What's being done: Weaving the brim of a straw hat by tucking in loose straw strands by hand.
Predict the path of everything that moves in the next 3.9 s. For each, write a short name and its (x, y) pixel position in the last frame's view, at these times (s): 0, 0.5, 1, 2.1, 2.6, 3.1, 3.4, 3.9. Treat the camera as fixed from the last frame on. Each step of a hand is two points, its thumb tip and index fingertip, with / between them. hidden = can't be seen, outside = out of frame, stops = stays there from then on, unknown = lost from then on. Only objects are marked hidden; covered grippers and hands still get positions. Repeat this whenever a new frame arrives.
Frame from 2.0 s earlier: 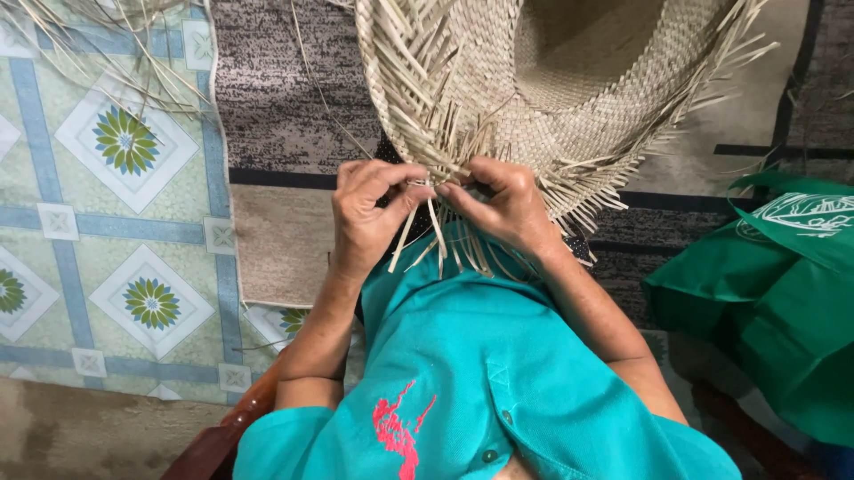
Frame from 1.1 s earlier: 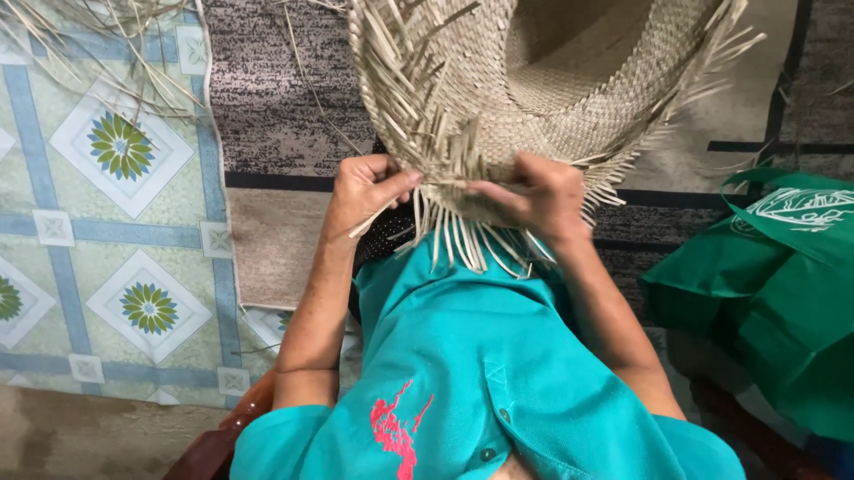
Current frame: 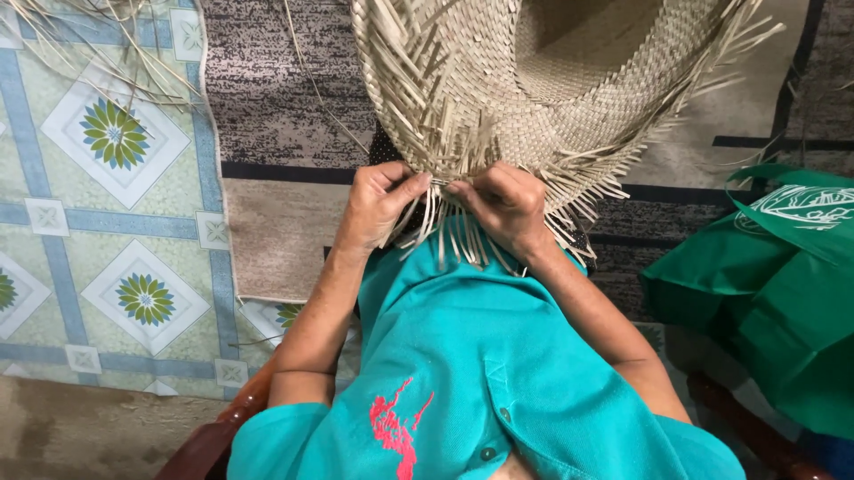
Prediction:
woven straw hat: (547, 83) (548, 82) (545, 82) (547, 83) (546, 78) (544, 81) (558, 53) (577, 44)
left hand: (434, 171)/(430, 181) (429, 170)/(425, 182) (437, 170)/(428, 189) (434, 186)/(423, 208) (398, 195)/(406, 188) (393, 224)/(389, 221) (410, 181)/(399, 173) (418, 185)/(405, 170)
right hand: (457, 181)/(474, 193) (459, 179)/(476, 191) (456, 180)/(476, 193) (445, 189)/(476, 190) (447, 186)/(450, 180) (441, 187)/(441, 178) (442, 183)/(446, 181) (449, 198)/(451, 196)

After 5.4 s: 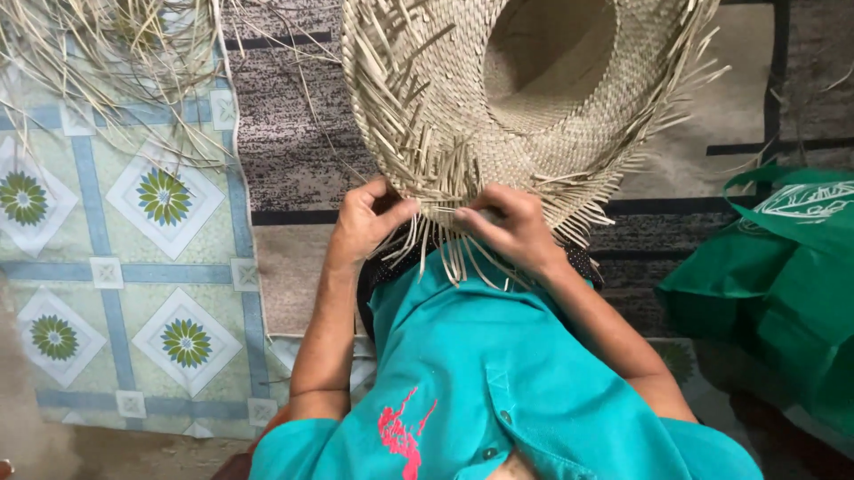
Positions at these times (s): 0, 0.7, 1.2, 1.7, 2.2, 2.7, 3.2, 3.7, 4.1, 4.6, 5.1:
left hand: (422, 202)/(410, 204) (422, 196)/(422, 200) (413, 205)/(418, 215) (421, 210)/(425, 206) (428, 213)/(432, 211) (397, 213)/(398, 208) (411, 252)/(412, 251) (415, 216)/(409, 207) (431, 219)/(418, 209) (421, 208)/(412, 214) (424, 204)/(416, 201)
right hand: (460, 217)/(471, 214) (444, 206)/(460, 215) (442, 207)/(459, 216) (429, 213)/(462, 213) (432, 215)/(466, 217) (438, 213)/(458, 214) (439, 211)/(452, 210) (438, 210)/(451, 212) (436, 212)/(451, 214) (438, 206)/(465, 208) (473, 210)/(489, 206)

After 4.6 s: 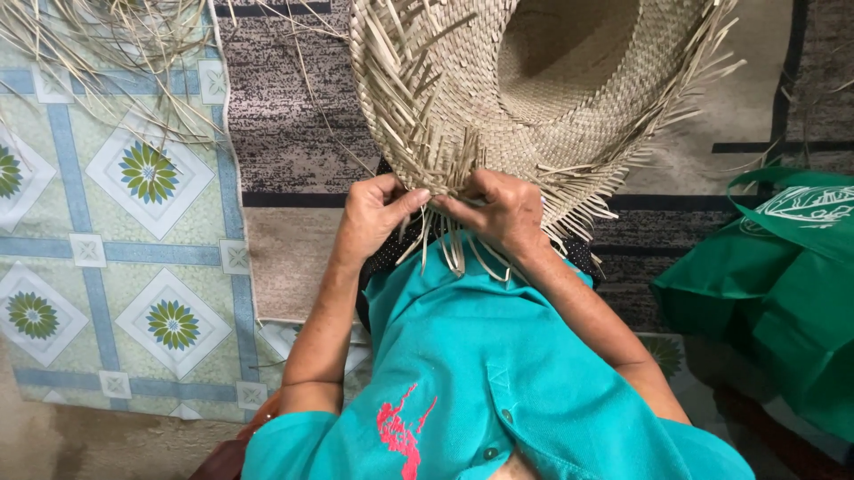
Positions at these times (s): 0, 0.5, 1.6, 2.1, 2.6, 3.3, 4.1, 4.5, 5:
left hand: (424, 197)/(414, 203) (427, 193)/(418, 190) (426, 189)/(427, 197) (418, 192)/(426, 206) (402, 202)/(407, 199) (423, 214)/(413, 204) (438, 207)/(427, 190) (430, 205)/(417, 203) (426, 191)/(415, 192)
right hand: (442, 196)/(470, 199) (479, 201)/(495, 198) (448, 195)/(464, 204) (439, 198)/(457, 202) (442, 204)/(466, 208) (441, 204)/(465, 206) (443, 201)/(457, 203) (439, 196)/(469, 203) (470, 221)/(487, 211)

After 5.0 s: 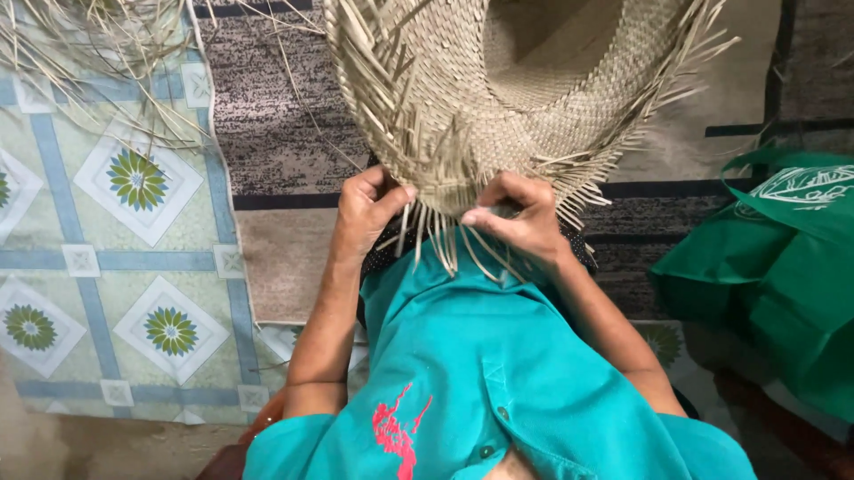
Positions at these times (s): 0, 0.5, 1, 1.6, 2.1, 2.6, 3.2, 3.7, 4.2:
left hand: (418, 189)/(407, 190) (420, 198)/(417, 196) (420, 186)/(424, 197) (415, 189)/(420, 202) (414, 211)/(420, 212) (410, 211)/(405, 203) (422, 208)/(412, 186) (424, 205)/(413, 206) (410, 190)/(402, 186)
right hand: (463, 218)/(481, 208) (455, 195)/(473, 200) (447, 194)/(463, 202) (431, 201)/(453, 203) (436, 202)/(452, 208) (436, 204)/(449, 201) (439, 206)/(444, 203) (434, 201)/(451, 201) (483, 224)/(494, 220)

